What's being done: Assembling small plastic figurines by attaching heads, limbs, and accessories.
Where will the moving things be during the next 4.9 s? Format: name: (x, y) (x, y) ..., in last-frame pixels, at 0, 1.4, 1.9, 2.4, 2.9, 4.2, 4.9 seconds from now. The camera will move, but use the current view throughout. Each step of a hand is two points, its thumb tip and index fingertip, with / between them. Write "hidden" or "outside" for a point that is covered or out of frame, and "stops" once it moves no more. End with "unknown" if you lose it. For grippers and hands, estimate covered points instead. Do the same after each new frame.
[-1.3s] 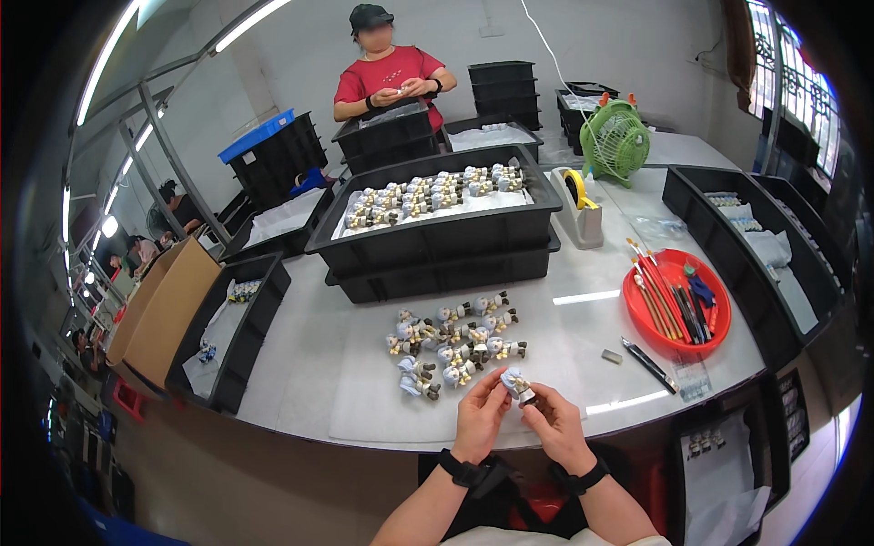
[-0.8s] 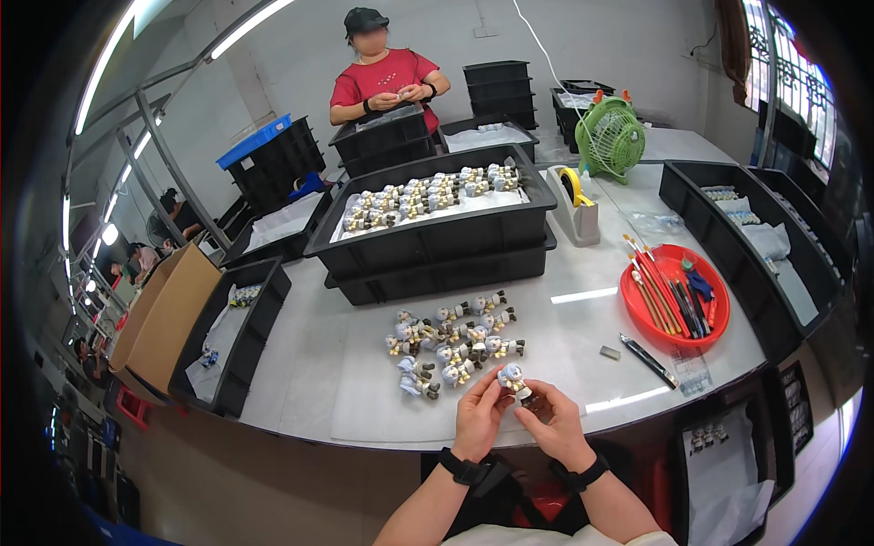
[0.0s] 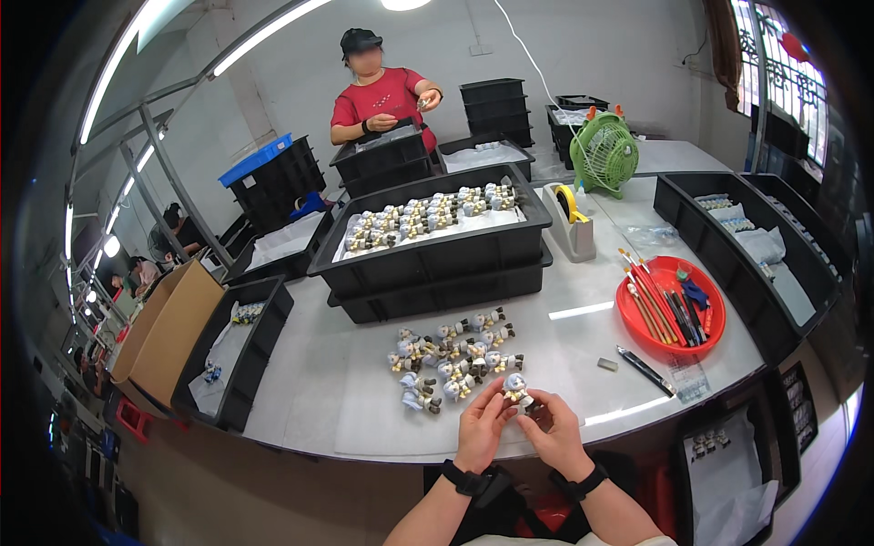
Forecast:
small blue-haired plastic figurine: (518, 393) (537, 382) stops
small blue-haired plastic figurine: (422, 102) (422, 102) (429, 120) (414, 97) (525, 394) (579, 371) (574, 370)
left hand: (498, 398)/(504, 380) (429, 147)/(417, 141) (434, 132)/(424, 128) (408, 127)/(415, 123) (501, 405)/(516, 387) (583, 393)/(569, 367) (577, 393)/(565, 370)
right hand: (523, 420)/(532, 394) (586, 428)/(590, 413) (588, 428)/(594, 416) (586, 418)/(591, 405) (570, 421)/(578, 401) (588, 382)/(591, 357) (586, 383)/(589, 357)

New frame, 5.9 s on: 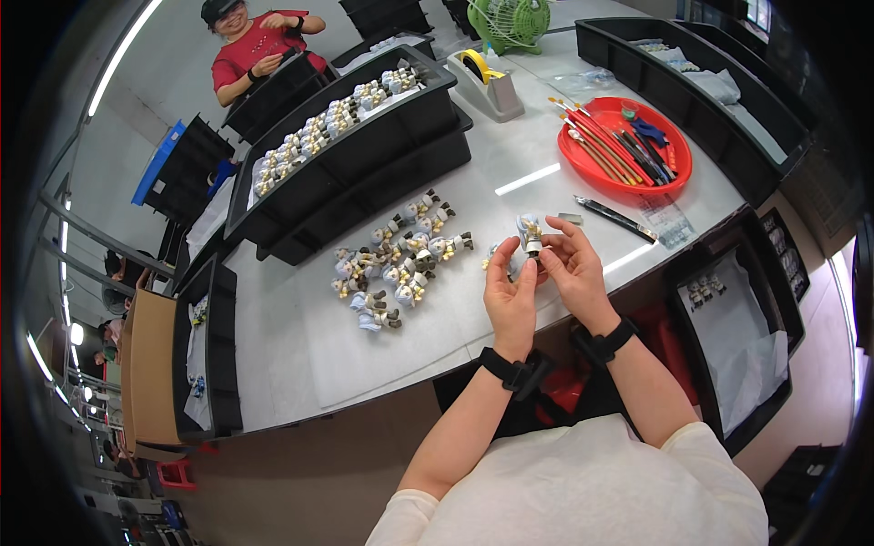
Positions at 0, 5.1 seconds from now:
small blue-haired plastic figurine: (530, 235) (545, 198)
right hand: (545, 254)/(547, 222) (550, 211)/(551, 190)

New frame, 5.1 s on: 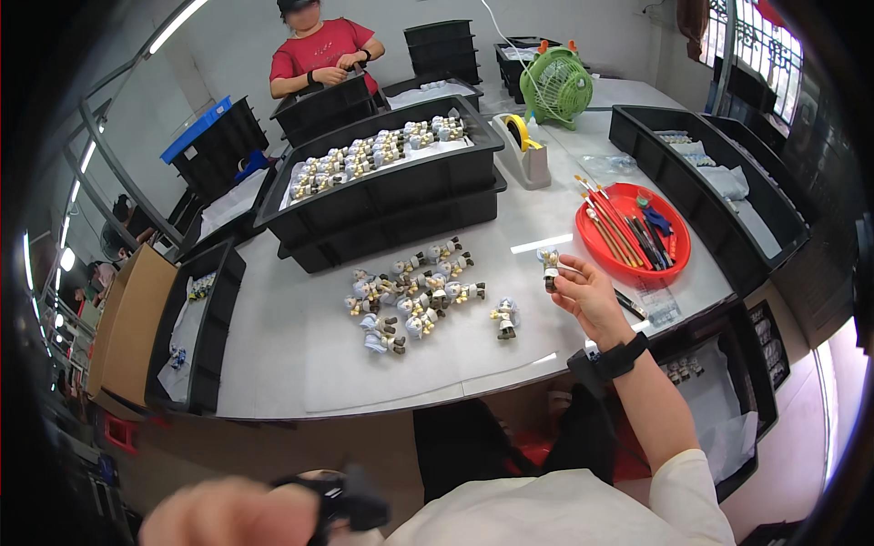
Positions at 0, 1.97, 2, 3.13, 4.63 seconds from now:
small blue-haired plastic figurine: (549, 268) (419, 108) (418, 108) (410, 146) (349, 71)
right hand: (553, 280)/(556, 261) (445, 128)/(447, 117) (444, 128)/(446, 117) (453, 161)/(449, 146) (528, 300)/(513, 275)

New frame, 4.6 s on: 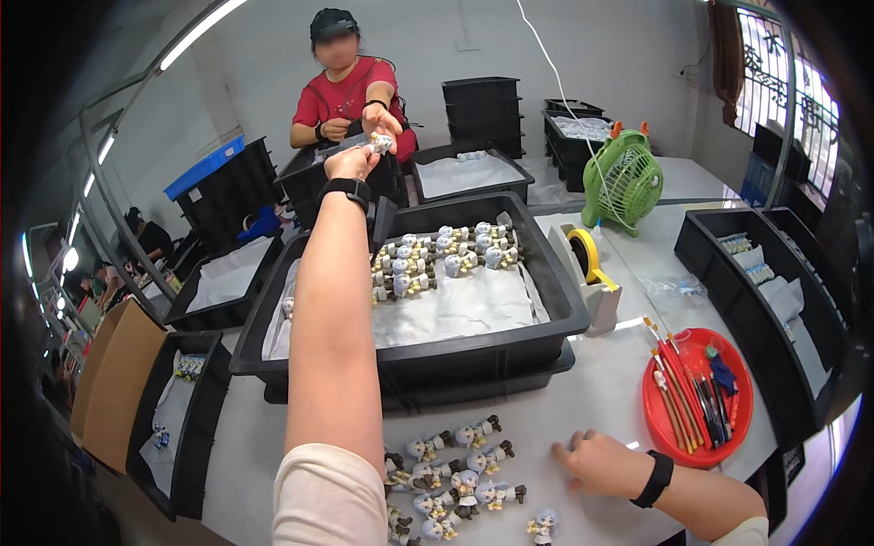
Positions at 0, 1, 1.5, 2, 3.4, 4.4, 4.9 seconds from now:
small blue-haired plastic figurine: (381, 143) (288, 139) (288, 139) (288, 139) (288, 139) hidden hidden
left hand: (372, 145)/(365, 145) (429, 174)/(443, 179) outside (520, 530)/(518, 512) outside/(536, 542) (529, 530)/(527, 514) (511, 515)/(522, 499)
right hand: (577, 482)/(566, 452) (575, 476)/(559, 447) (571, 498)/(567, 472) outside/(564, 520) (535, 545)/(539, 528) (546, 543)/(551, 530) (550, 536)/(560, 503)

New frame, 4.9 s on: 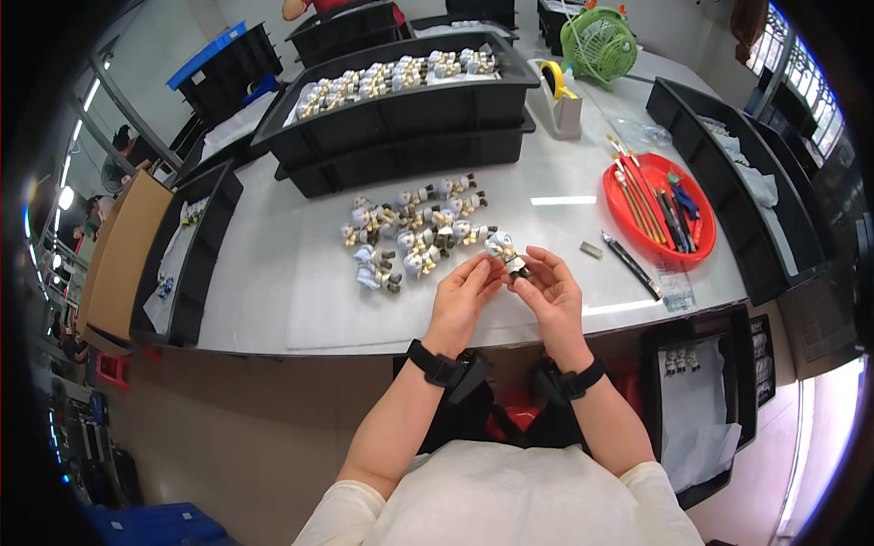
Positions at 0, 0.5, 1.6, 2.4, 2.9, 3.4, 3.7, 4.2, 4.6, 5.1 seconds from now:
small blue-haired plastic figurine: (507, 254) (504, 273) (492, 283) (496, 282) (496, 281) (499, 280) (492, 284) (504, 302) (708, 354) (691, 365)
left hand: (484, 264)/(494, 254) (486, 281)/(487, 257) (481, 277)/(484, 255) (485, 282)/(484, 256) (482, 281)/(482, 256) (482, 280)/(482, 257) (478, 283)/(479, 258) (479, 294)/(483, 267) (466, 293)/(474, 277) (459, 296)/(466, 283)
right hand: (520, 283)/(528, 252) (522, 293)/(523, 269) (507, 311)/(518, 279) (508, 312)/(515, 291) (506, 315)/(511, 294) (522, 311)/(523, 296) (523, 293)/(520, 279) (530, 329)/(527, 299) (703, 366)/(709, 351) (688, 374)/(694, 365)

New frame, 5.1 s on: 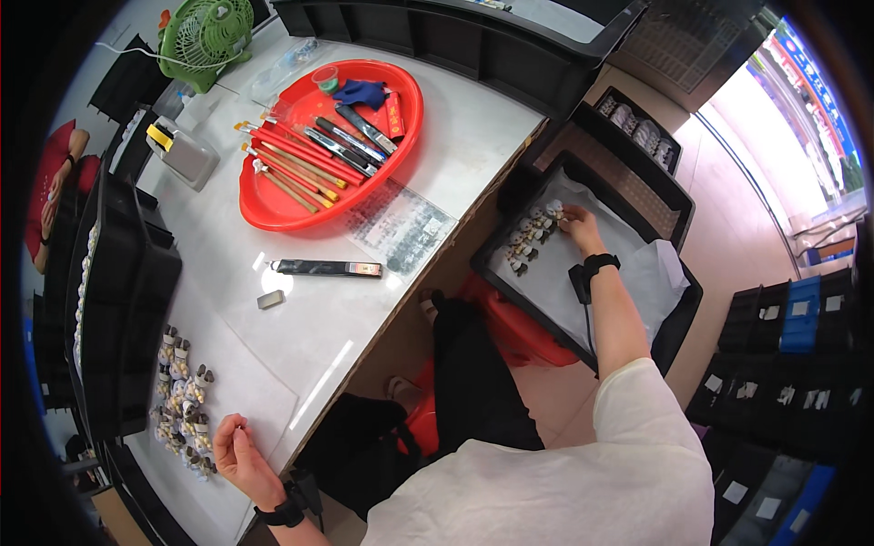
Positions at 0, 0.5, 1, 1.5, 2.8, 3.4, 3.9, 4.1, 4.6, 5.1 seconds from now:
small blue-haired plastic figurine: (164, 432) (164, 432) (164, 432) (164, 432) (164, 432) (159, 433) (210, 444) (217, 448) (221, 444) (223, 446)
left hand: (238, 433)/(232, 421) (239, 432)/(233, 422) (236, 433)/(232, 422) (234, 433)/(230, 423) (244, 443)/(232, 426) (177, 423)/(161, 405) (204, 439)/(196, 413) (205, 437)/(204, 409) (209, 433)/(212, 413) (211, 433)/(216, 421)
right hand: (561, 222)/(562, 207) (560, 213)/(559, 202) (546, 247)/(542, 238) (530, 263)/(525, 251) (280, 424)/(262, 409) (250, 435)/(238, 414) (247, 442)/(231, 414) (253, 449)/(234, 423) (259, 447)/(235, 416) (252, 444)/(238, 415)

